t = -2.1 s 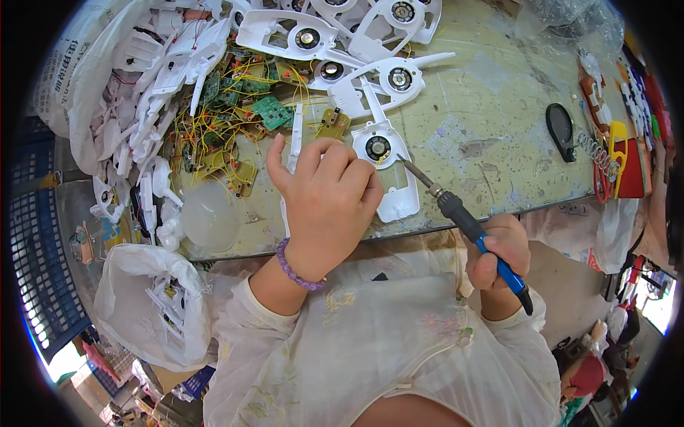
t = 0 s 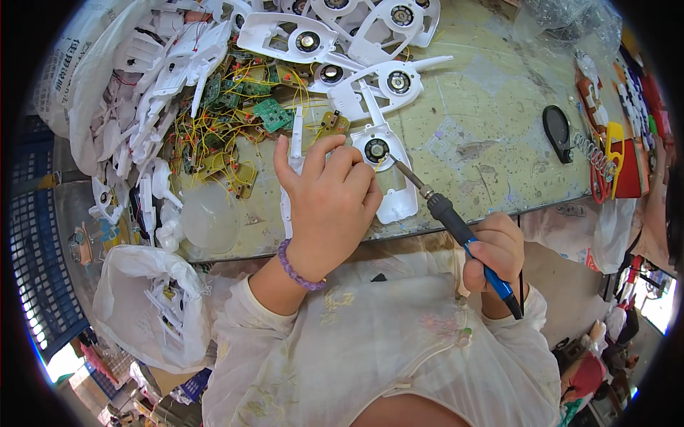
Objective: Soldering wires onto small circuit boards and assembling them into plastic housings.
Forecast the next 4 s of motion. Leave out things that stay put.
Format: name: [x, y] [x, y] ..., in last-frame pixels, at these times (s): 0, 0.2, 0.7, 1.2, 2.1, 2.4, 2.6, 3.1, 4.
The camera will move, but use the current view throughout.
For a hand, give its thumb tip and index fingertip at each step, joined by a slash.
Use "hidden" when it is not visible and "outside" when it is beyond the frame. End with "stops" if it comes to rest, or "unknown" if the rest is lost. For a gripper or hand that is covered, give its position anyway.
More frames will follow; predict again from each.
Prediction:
blue and black soldering iron: [457, 226] [495, 221] [629, 234] [609, 176] stops
white front housing with speaker: [384, 167] [384, 167] [384, 167] [384, 167] [369, 185] [357, 221] [327, 224] [303, 193] [146, 313]
white back housing with circuit board: [289, 190] [289, 190] [289, 190] [289, 190] [289, 190] [299, 195] [300, 187] [303, 208] [148, 320]
right hand: [461, 270]/[474, 244] [498, 261]/[515, 242] [638, 251]/[643, 251] [558, 178]/[566, 177] [402, 150]/[386, 143] [389, 157]/[373, 150] [377, 165]/[365, 160] [322, 143]/[311, 139] [416, 211]/[399, 188]

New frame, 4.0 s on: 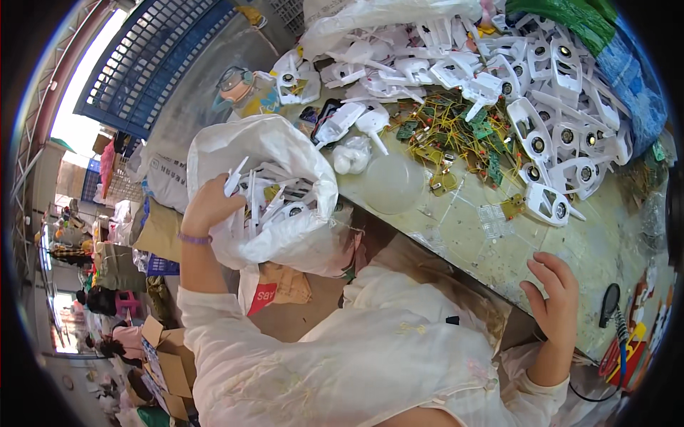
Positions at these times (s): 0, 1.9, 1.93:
left hand: [240, 194]/[229, 174] [470, 319]/[487, 294] [466, 322]/[482, 299]
right hand: [525, 285]/[533, 264] [507, 260]/[508, 238] [507, 261]/[508, 241]

